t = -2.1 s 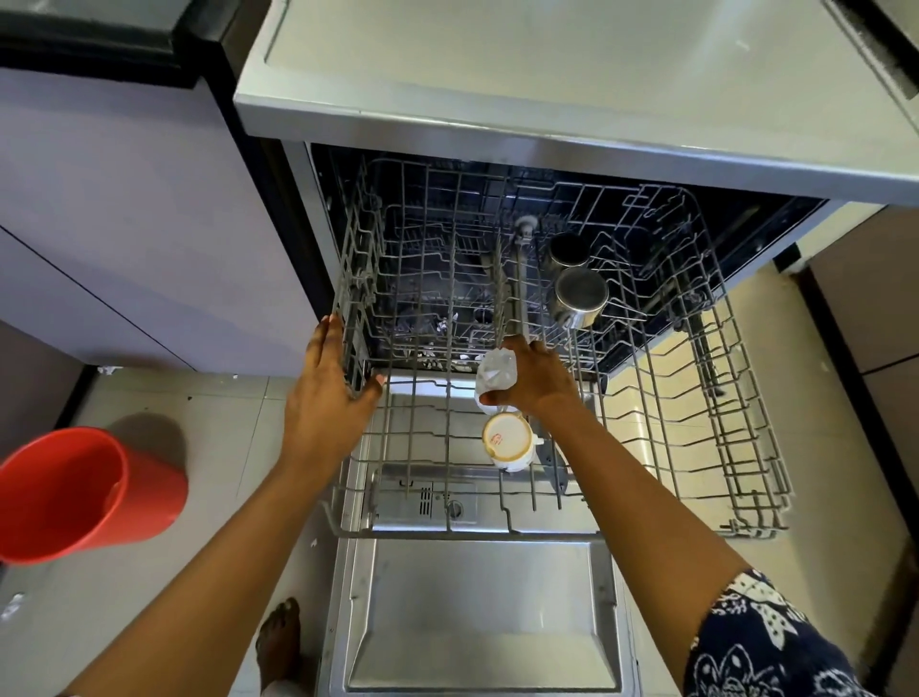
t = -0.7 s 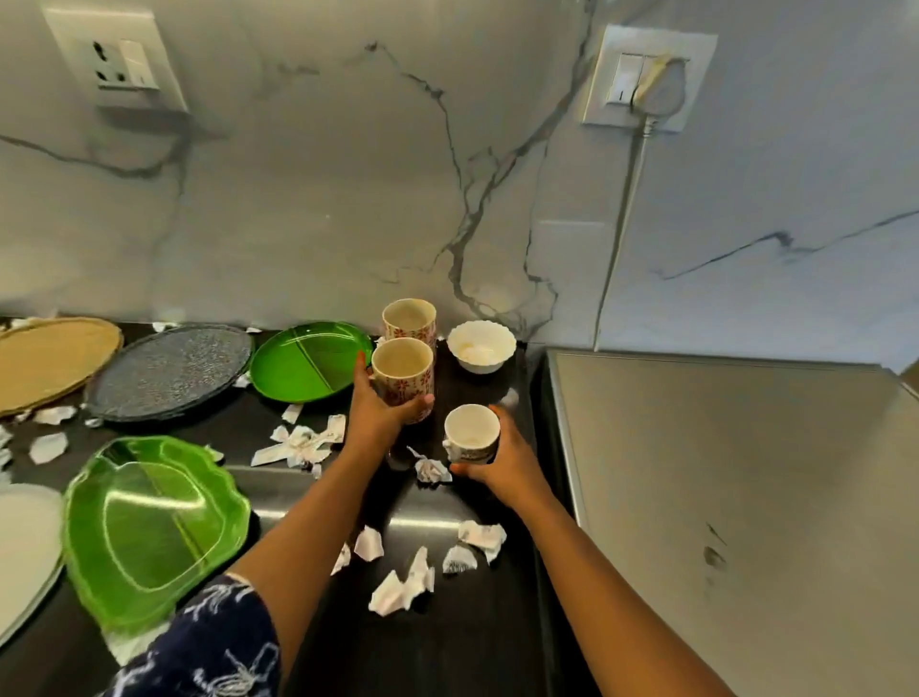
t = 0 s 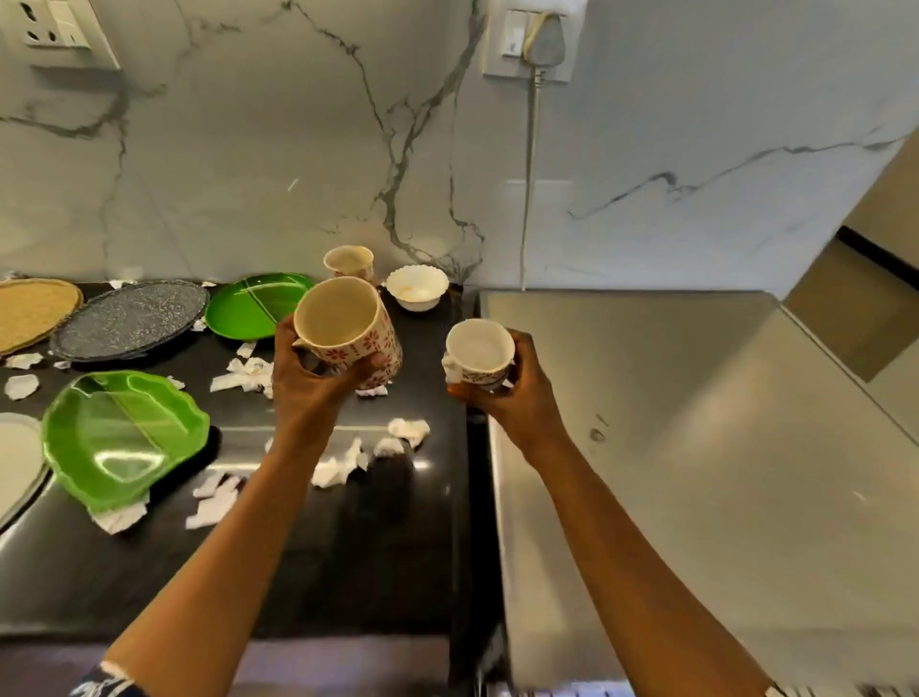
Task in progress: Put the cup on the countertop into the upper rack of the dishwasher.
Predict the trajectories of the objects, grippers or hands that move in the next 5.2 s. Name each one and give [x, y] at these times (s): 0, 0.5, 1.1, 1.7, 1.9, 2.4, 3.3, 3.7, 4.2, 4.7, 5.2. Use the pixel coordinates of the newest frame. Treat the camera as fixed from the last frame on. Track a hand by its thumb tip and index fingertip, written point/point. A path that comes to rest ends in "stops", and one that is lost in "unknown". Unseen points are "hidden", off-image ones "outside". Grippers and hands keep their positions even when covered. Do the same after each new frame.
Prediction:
small white cup with dark pattern: [478, 355] outside outside outside outside outside outside stops
red floral mug: [349, 333] outside outside outside outside outside outside outside [606, 629] [594, 630] [599, 633]
left hand: [384, 362]/[323, 313] outside outside outside outside outside outside outside outside/[528, 683] stops
right hand: [447, 389]/[488, 332] outside outside outside/[677, 653] outside/[665, 655] outside/[656, 645] outside outside/[676, 661] [590, 622]/[617, 557] [589, 641]/[602, 563] [598, 657]/[616, 574]

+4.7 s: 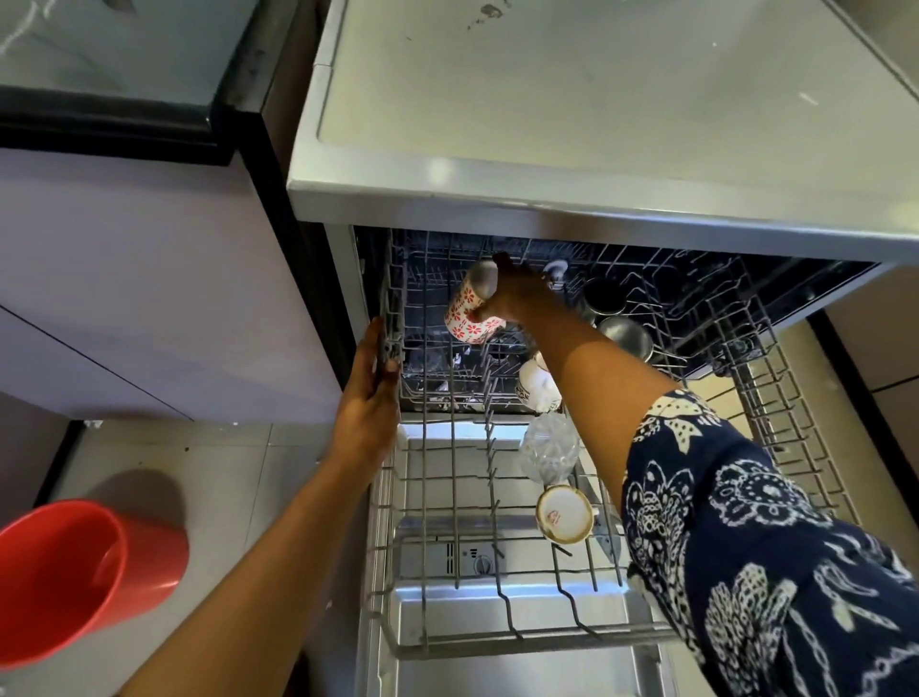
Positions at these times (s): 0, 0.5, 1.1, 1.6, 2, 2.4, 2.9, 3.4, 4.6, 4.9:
red floral mug: hidden hidden outside outside outside outside outside outside [540, 495] [529, 484]
white scalloped bowl: hidden hidden outside outside outside outside outside outside [818, 530] [738, 549]
left hand: [391, 360]/[373, 315] [392, 356]/[373, 314] outside outside outside outside outside outside [615, 574]/[485, 429] [583, 538]/[488, 425]
right hand: [470, 319]/[499, 253] [475, 330]/[510, 256] [357, 28]/[382, 13] outside outside outside outside outside [794, 555]/[828, 520] [728, 570]/[727, 498]

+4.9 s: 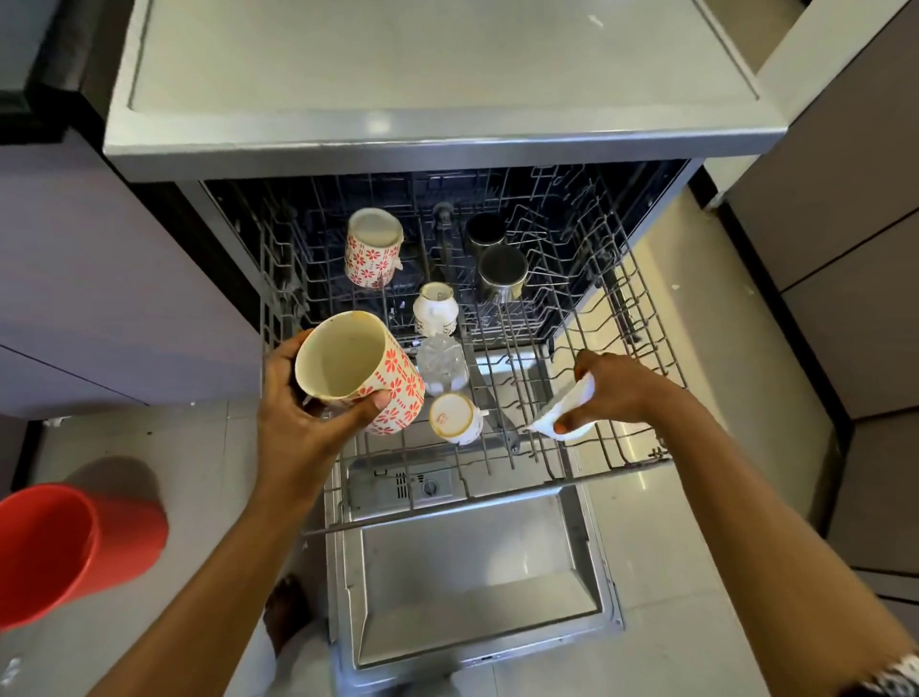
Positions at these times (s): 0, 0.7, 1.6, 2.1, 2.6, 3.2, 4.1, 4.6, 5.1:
red floral mug: [360, 374] [353, 381] [365, 382] [372, 381] [350, 358] [406, 325] [376, 345] [374, 360] [386, 221]
white scalloped bowl: [564, 411] [531, 404] [526, 409] [528, 406] stops
left hand: [388, 400]/[326, 334] [377, 410]/[318, 346] [394, 400]/[333, 346] [395, 405]/[344, 344] [365, 386]/[312, 303] [286, 363]/[255, 324] [276, 364]/[266, 332] [278, 365]/[264, 333] [285, 368]/[257, 330]
right hand: [560, 429]/[569, 378] [516, 413]/[525, 356] [512, 416]/[524, 366] [514, 399]/[529, 357] [410, 346]/[379, 358] [430, 318]/[422, 324] [354, 356]/[364, 291] [357, 372]/[374, 306] [401, 371]/[417, 311]

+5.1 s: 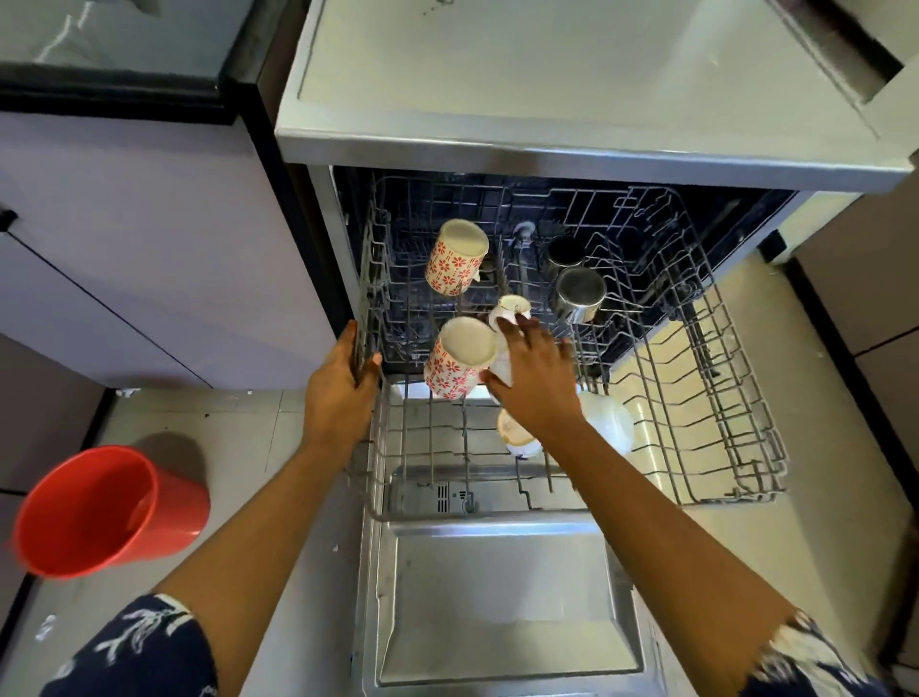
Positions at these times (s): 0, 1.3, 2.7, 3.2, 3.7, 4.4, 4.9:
small white flowered teacup: [517, 433] [517, 433] [517, 433] [517, 433] [517, 433] [481, 283] [530, 248]
upper wire dishwasher rack: [557, 352] [551, 330] [538, 232] stops
left hand: [376, 351]/[356, 314] [497, 465]/[459, 424] [477, 333]/[473, 301] [448, 318]/[421, 326] [457, 308]/[430, 321] [448, 299]/[421, 275] [448, 299]/[425, 278]
right hand: [482, 370]/[504, 314] [618, 456]/[661, 417] [625, 315]/[620, 292] [598, 336]/[596, 315] [601, 315]/[603, 313] [485, 297]/[456, 262] [510, 260]/[515, 222]

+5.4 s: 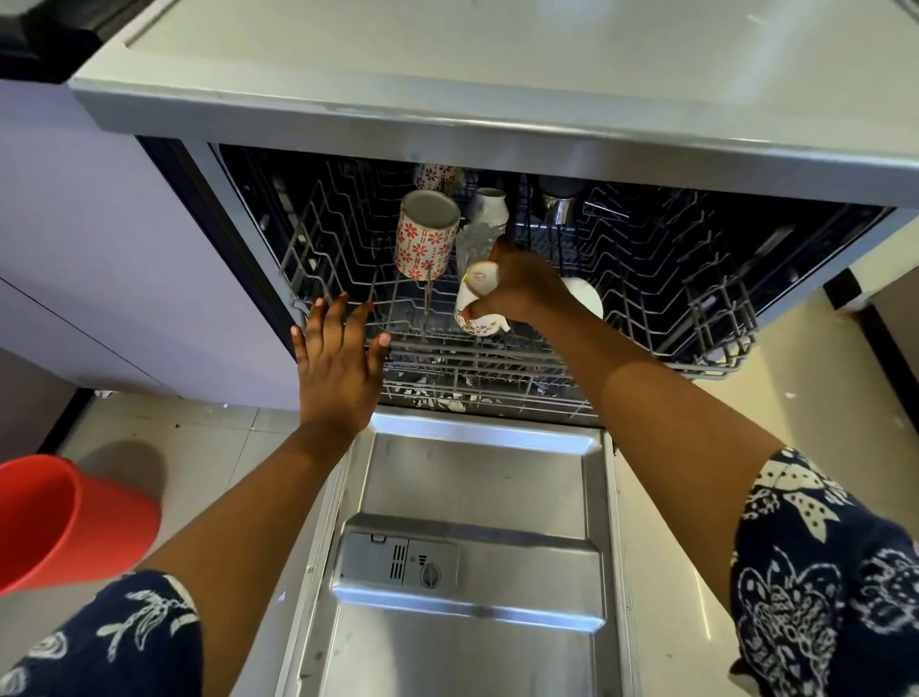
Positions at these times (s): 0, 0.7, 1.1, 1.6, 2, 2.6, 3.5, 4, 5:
small white flowered teacup: [481, 299] [466, 317] [475, 296] [481, 292] [482, 292] [482, 291] [478, 313] [484, 284] [484, 284]
upper wire dishwasher rack: [514, 251] [514, 251] [514, 251] [514, 251] [514, 251] [514, 251] [514, 251] [509, 254] [510, 212]
left hand: [381, 330]/[365, 302] [381, 332]/[364, 303] [383, 331]/[365, 304] [381, 331]/[365, 304] [380, 333]/[365, 304] [382, 331]/[364, 305] [384, 333]/[366, 309] [393, 334]/[370, 310] [444, 342]/[420, 275]
right hand: [464, 316]/[493, 253] [448, 338]/[468, 276] [462, 317]/[484, 257] [459, 297]/[484, 253] [466, 300]/[487, 255] [467, 300]/[482, 260] [465, 332]/[482, 269] [586, 343]/[620, 298] [579, 348]/[643, 296]

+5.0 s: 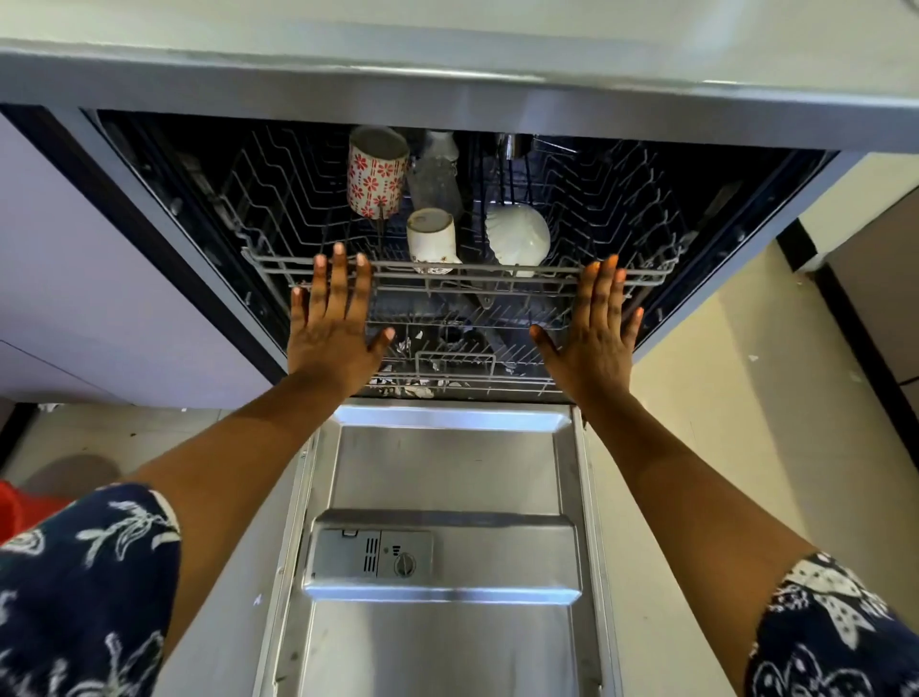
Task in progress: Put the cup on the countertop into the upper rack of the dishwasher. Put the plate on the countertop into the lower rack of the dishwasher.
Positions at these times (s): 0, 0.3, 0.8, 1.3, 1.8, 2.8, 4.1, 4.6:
lower wire dishwasher rack: [462, 345] [462, 345] [453, 336] [451, 340] [451, 408] [440, 516] hidden hidden
left hand: [392, 326]/[358, 256] [392, 390]/[379, 321] [409, 397]/[392, 361] [401, 415]/[387, 382] [379, 561]/[371, 506] outside/[355, 651] outside outside
right hand: [533, 324]/[594, 266] [538, 383]/[568, 321] [504, 409]/[514, 363] [504, 395]/[508, 380] [511, 536]/[510, 529] outside/[512, 661] outside outside

